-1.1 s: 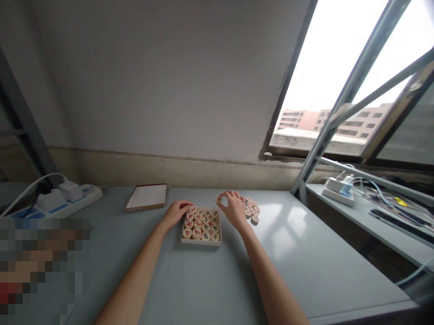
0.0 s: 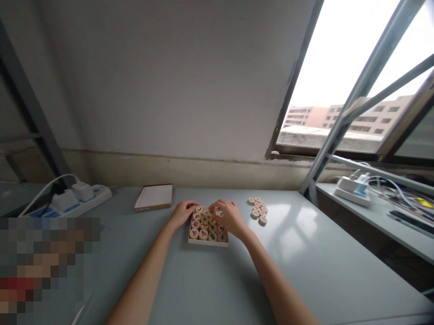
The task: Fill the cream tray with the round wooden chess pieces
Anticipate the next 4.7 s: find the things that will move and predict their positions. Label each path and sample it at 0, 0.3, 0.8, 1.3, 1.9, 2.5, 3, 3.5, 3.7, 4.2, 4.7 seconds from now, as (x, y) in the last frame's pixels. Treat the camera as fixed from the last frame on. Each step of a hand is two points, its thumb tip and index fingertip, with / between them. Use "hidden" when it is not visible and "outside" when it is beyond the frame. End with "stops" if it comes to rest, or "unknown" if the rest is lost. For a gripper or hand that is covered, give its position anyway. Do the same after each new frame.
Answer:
round wooden chess piece: (212, 211) (245, 206) (251, 204) hidden hidden hidden hidden hidden hidden hidden hidden
round wooden chess piece: hidden (203, 230) (203, 227) (234, 205) (243, 210) (243, 210) hidden hidden hidden hidden hidden
round wooden chess piece: (203, 235) (203, 235) (203, 235) (203, 235) (194, 235) (199, 234) (229, 214) (243, 212) (243, 212) (243, 212) hidden
round wooden chess piece: hidden hidden hidden hidden hidden hidden hidden hidden hidden (207, 212) (243, 201)
right hand: (213, 214)/(212, 209) (245, 204)/(243, 203) (210, 230)/(198, 224) (234, 208)/(232, 205) (202, 235)/(194, 231) (204, 237)/(200, 231) (227, 215)/(229, 213) (233, 210)/(235, 204) (211, 218)/(204, 210) (206, 219)/(205, 212) (243, 199)/(246, 201)

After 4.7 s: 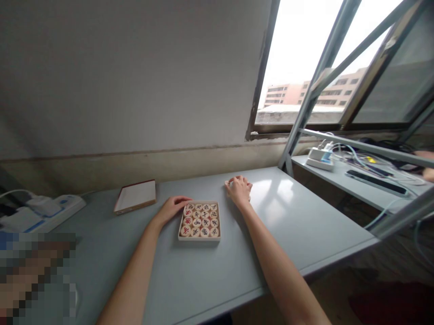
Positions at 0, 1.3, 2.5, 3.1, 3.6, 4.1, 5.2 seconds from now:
round wooden chess piece: hidden hidden (219, 191) (230, 188) hidden hidden hidden
round wooden chess piece: (185, 232) (185, 232) (185, 232) (185, 229) (205, 195) (218, 192) hidden
right hand: (227, 182)/(230, 183) (212, 195)/(204, 184) (220, 189)/(220, 187) (187, 224)/(180, 223) (202, 200)/(200, 198) (221, 196)/(215, 201) (218, 194)/(215, 185)

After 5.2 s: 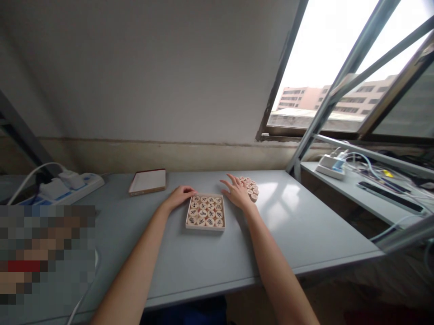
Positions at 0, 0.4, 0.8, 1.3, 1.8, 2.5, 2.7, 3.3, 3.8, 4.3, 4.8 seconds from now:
round wooden chess piece: hidden hidden hidden hidden hidden (212, 194) (213, 195) (213, 196) (212, 197) (223, 186) (224, 183)
right hand: (223, 189)/(222, 181) (221, 188)/(218, 187) (210, 199)/(213, 195) (211, 199)/(212, 193) (211, 196)/(211, 197) (213, 195)/(215, 193) (212, 195)/(215, 193) (212, 195)/(212, 193) (212, 194)/(213, 195) (223, 185)/(223, 185) (225, 186)/(226, 188)

